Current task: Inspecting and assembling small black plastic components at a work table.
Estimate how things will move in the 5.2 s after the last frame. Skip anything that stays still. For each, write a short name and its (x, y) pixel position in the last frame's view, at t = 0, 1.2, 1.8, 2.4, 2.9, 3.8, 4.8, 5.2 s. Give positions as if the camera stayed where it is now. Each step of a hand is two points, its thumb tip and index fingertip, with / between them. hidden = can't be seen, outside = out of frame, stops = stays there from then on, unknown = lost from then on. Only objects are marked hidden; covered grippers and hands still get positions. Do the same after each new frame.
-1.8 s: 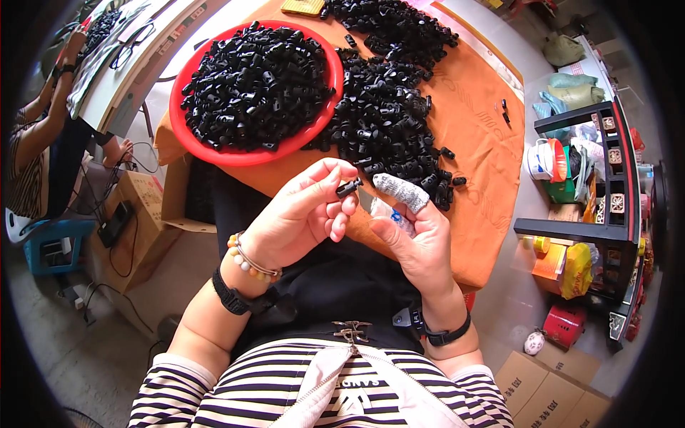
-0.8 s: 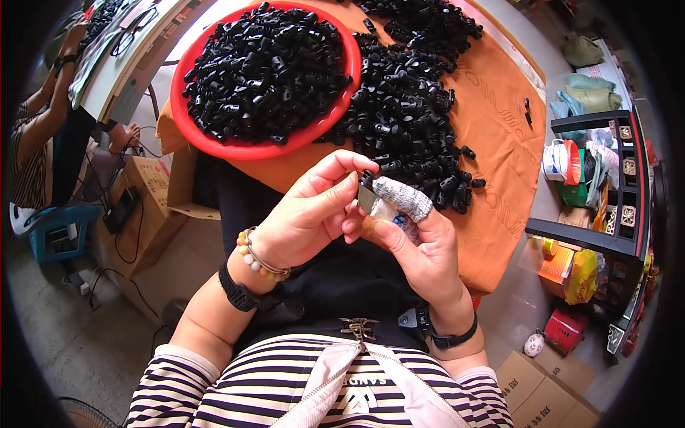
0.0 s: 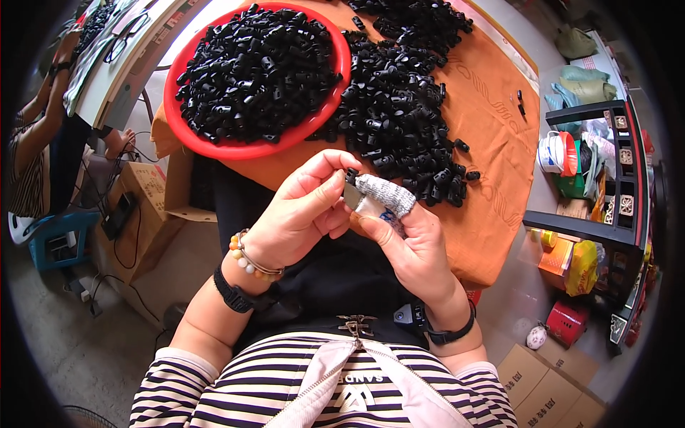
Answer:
left hand: (337, 173)/(354, 163) (336, 173)/(354, 156) (334, 179)/(348, 169) (335, 180)/(347, 170) (333, 184)/(345, 173) (328, 185)/(339, 177) stops
right hand: (366, 218)/(363, 187) (360, 229)/(361, 187) (364, 231)/(366, 190) (362, 235)/(360, 198) (360, 237)/(364, 192) (363, 230)/(360, 194) stops

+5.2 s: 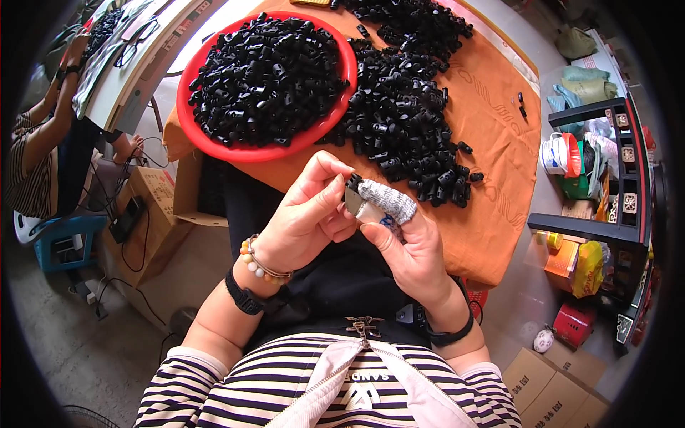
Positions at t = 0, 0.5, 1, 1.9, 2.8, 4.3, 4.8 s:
small knife with tape-wrapped handle: (370, 213) (367, 209) (392, 202) (390, 171) (409, 179) (493, 167) (501, 179)
small black plastic part: (353, 183) (352, 176) (350, 182) (363, 197) (362, 195) hidden hidden
left hand: (336, 184)/(345, 174) (334, 178)/(345, 170) (333, 171)/(349, 167) (350, 181)/(365, 176) (348, 184)/(358, 184) (186, 97)/(180, 101) (194, 107)/(196, 124)
right hand: (367, 227)/(366, 192) (363, 222)/(363, 188) (390, 216)/(382, 179) (382, 183)/(379, 147) (383, 194)/(388, 150) (492, 178)/(500, 158) (497, 186)/(510, 167)

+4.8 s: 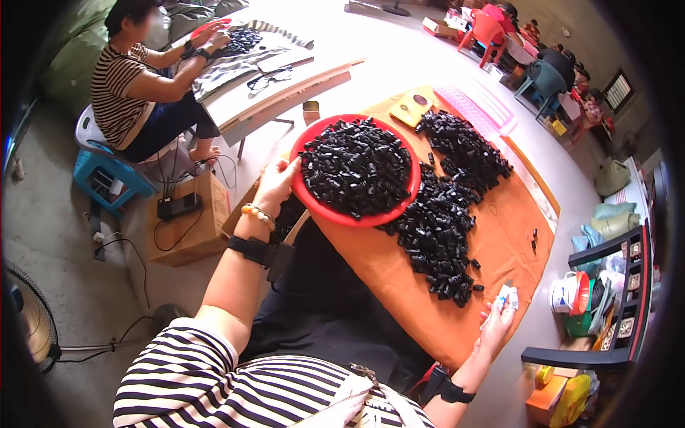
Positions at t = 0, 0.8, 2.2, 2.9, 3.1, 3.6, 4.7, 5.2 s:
round red plastic tray: (355, 170) (340, 178) (221, 216) (237, 224) (239, 224) (243, 213) (313, 166) (342, 167)
batch of black plastic parts: (355, 168) (340, 177) (214, 215) (234, 222) (245, 220) (277, 228) stops
left hand: (301, 160)/(295, 172) (279, 169)/(296, 166) (173, 218)/(190, 214) (200, 220)/(211, 220) (208, 213)/(215, 214) (227, 206)/(222, 198) (257, 167)/(271, 164) (297, 172)/(299, 167)

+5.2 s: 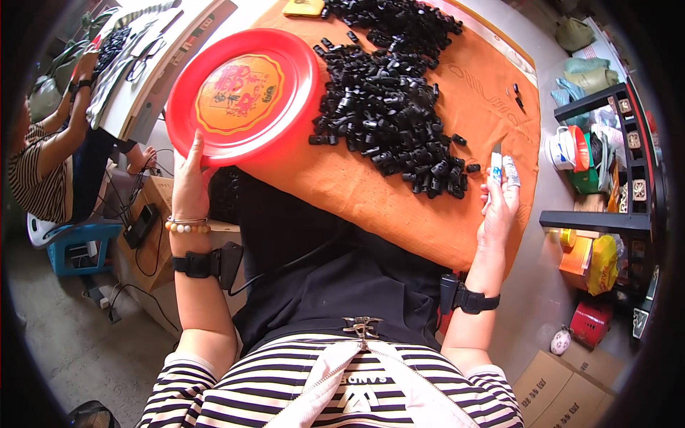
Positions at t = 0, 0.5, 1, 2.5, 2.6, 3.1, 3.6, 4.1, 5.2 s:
small knife with tape-wrapped handle: (496, 169) (501, 172) (484, 167) (379, 198) (379, 198) (372, 196) (372, 197) (370, 197) (369, 204)
small black plastic part: (473, 168) (473, 168) (473, 168) (349, 176) (348, 175) (351, 168) (350, 168) (348, 168) (349, 174)
left hand: (197, 133)/(201, 126) (145, 149)/(126, 135) (391, 194)/(396, 184) (338, 165)/(359, 160) (338, 165)/(359, 160) (336, 164)/(360, 158) (339, 165)/(360, 157) stops
right hand: (492, 176)/(505, 160) (483, 171)/(491, 161) (469, 169)/(491, 149) (376, 211)/(374, 186) (374, 210)/(375, 185) (366, 208)/(371, 178) (366, 210)/(369, 179) (368, 209)/(367, 175) (367, 219)/(369, 180)

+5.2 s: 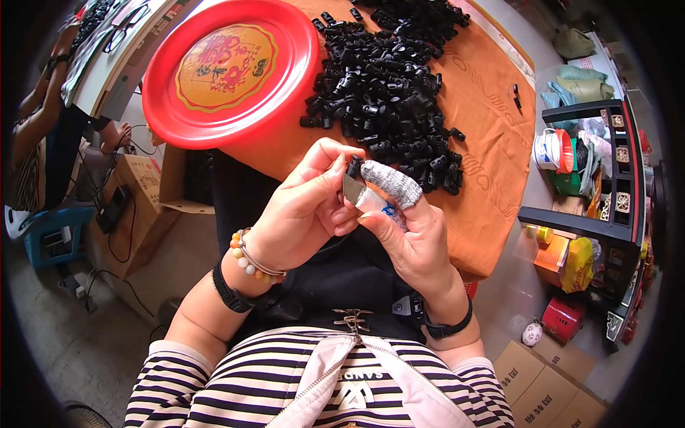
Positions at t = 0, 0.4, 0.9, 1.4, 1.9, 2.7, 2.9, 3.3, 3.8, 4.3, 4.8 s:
small knife with tape-wrapped handle: (369, 200) (372, 202) (372, 202) (375, 200) (371, 202) (407, 174) (389, 164) (379, 156) (407, 166) (496, 168) (489, 143)
small black plastic part: (354, 167) (358, 170) (357, 173) (356, 174) (357, 170) (351, 175) (356, 179) (359, 183) (244, 87) stops
left hand: (338, 159)/(357, 148) (337, 167)/(358, 155) (336, 167)/(359, 155) (337, 165)/(361, 156) (335, 169)/(355, 156) (333, 160)/(358, 158) (339, 165)/(362, 165) (341, 165)/(362, 166) (263, 116)/(270, 87) (458, 398)/(468, 416) (478, 420)/(481, 427)
right hand: (368, 217)/(370, 173) (369, 221)/(373, 173) (368, 220)/(370, 177) (373, 219)/(373, 178) (368, 220)/(373, 176) (413, 191)/(398, 154) (381, 186)/(390, 136) (372, 170)/(376, 129) (394, 178)/(396, 147) (481, 169)/(490, 146) (472, 142)/(486, 126)

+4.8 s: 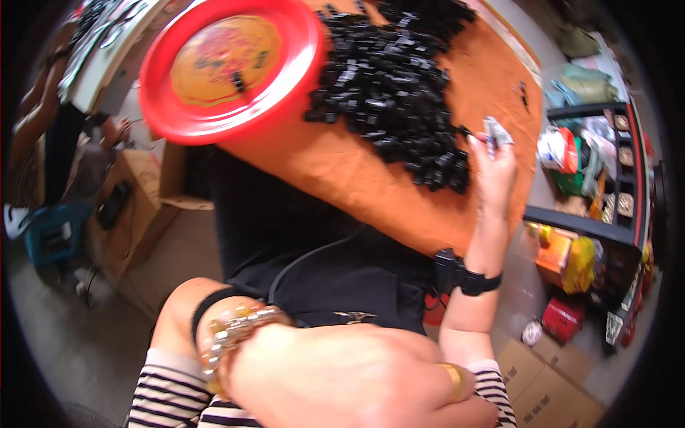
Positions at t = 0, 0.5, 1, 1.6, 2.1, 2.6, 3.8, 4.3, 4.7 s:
small knife with tape-wrapped handle: (491, 139) (464, 127) (449, 154) (423, 158) (392, 198) (389, 198) (387, 204) stops
small black plastic part: (464, 133) (470, 128) (445, 146) (390, 184) (384, 168) (384, 166) (374, 174) stops
left hand: outside (396, 309)/(387, 319) (392, 189)/(389, 180) (362, 169)/(377, 170) (357, 164)/(383, 156) (359, 170)/(385, 153) (354, 183)/(382, 161) (355, 183)/(381, 155) (354, 184)/(379, 154)
right hand: (474, 138)/(488, 122) (455, 133)/(479, 111) (440, 171)/(462, 127) (412, 184)/(404, 140) (386, 209)/(388, 175) (381, 209)/(387, 173) (380, 219)/(381, 178) stops

